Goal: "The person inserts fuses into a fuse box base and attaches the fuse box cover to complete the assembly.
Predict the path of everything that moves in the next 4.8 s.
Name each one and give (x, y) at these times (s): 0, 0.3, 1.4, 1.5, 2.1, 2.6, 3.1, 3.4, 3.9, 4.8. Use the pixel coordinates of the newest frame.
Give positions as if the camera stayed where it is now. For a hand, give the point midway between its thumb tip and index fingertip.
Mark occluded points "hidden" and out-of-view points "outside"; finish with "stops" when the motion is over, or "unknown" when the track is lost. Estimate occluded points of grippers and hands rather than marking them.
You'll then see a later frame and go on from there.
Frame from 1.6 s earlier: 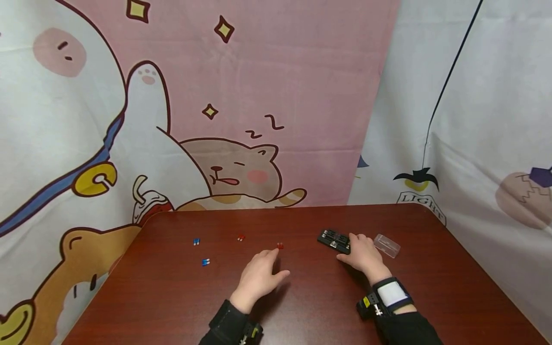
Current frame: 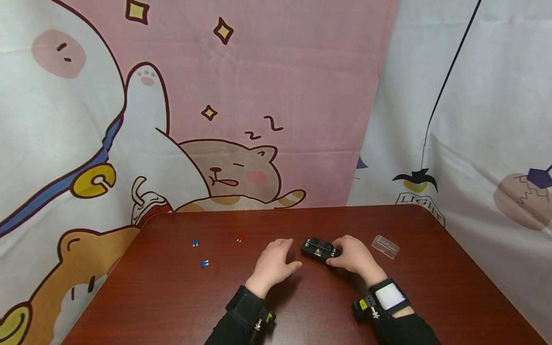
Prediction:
black fuse box base: (320, 250) (310, 254) (294, 272) stops
left hand: (296, 255) (294, 255) (282, 280) (281, 281) (280, 280) (282, 268) (278, 252) stops
right hand: (330, 258) (321, 261) (302, 277) stops

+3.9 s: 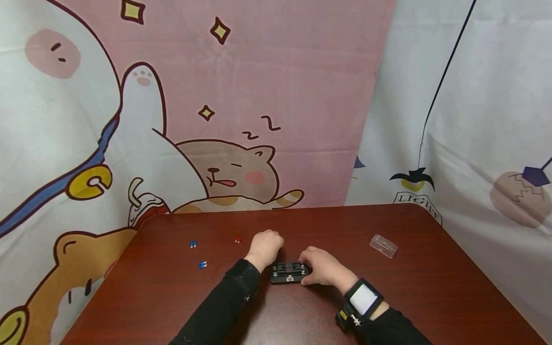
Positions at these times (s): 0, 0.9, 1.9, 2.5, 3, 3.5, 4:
left hand: (277, 249) (279, 250) (287, 247) (294, 257) (296, 261) stops

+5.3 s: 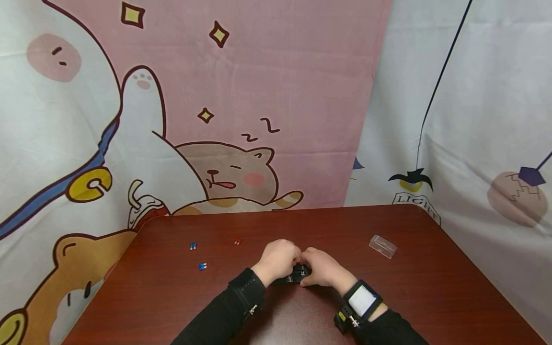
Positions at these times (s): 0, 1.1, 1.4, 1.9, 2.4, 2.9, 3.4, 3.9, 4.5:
left hand: (295, 265) (295, 266) (295, 265) (282, 259) (254, 257) (225, 257) (198, 265) stops

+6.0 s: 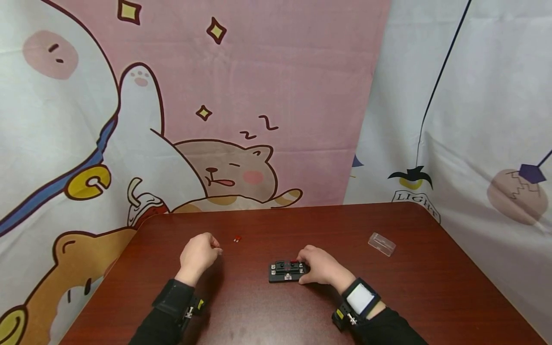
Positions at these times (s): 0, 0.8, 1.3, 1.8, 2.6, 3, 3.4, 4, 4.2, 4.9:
black fuse box base: (288, 271) (288, 271) (288, 271) (293, 272) (298, 273) stops
left hand: (216, 253) (254, 250) (273, 258) (288, 263) (296, 266) stops

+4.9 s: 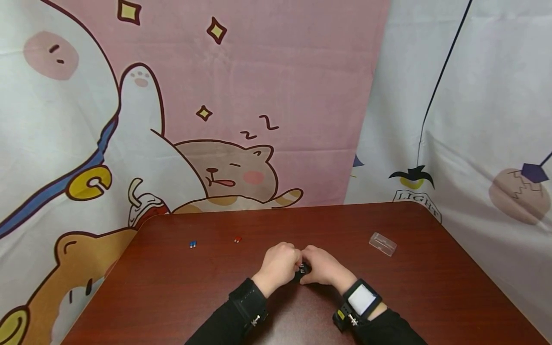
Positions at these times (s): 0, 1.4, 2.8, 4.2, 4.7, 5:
black fuse box base: (301, 273) (288, 272) stops
left hand: (296, 269) (251, 244) (237, 238) (234, 240) stops

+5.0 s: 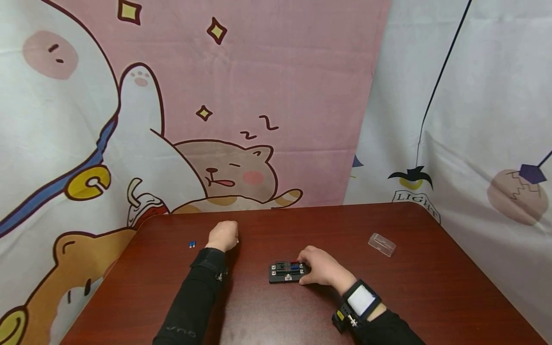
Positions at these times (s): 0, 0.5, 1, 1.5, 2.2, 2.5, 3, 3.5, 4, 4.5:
red blade fuse: hidden hidden (257, 241) (266, 248) (275, 257) (279, 259) (282, 261) stops
left hand: (232, 241) (241, 240) (251, 241) (263, 247) (274, 258) (278, 260) (279, 262) stops

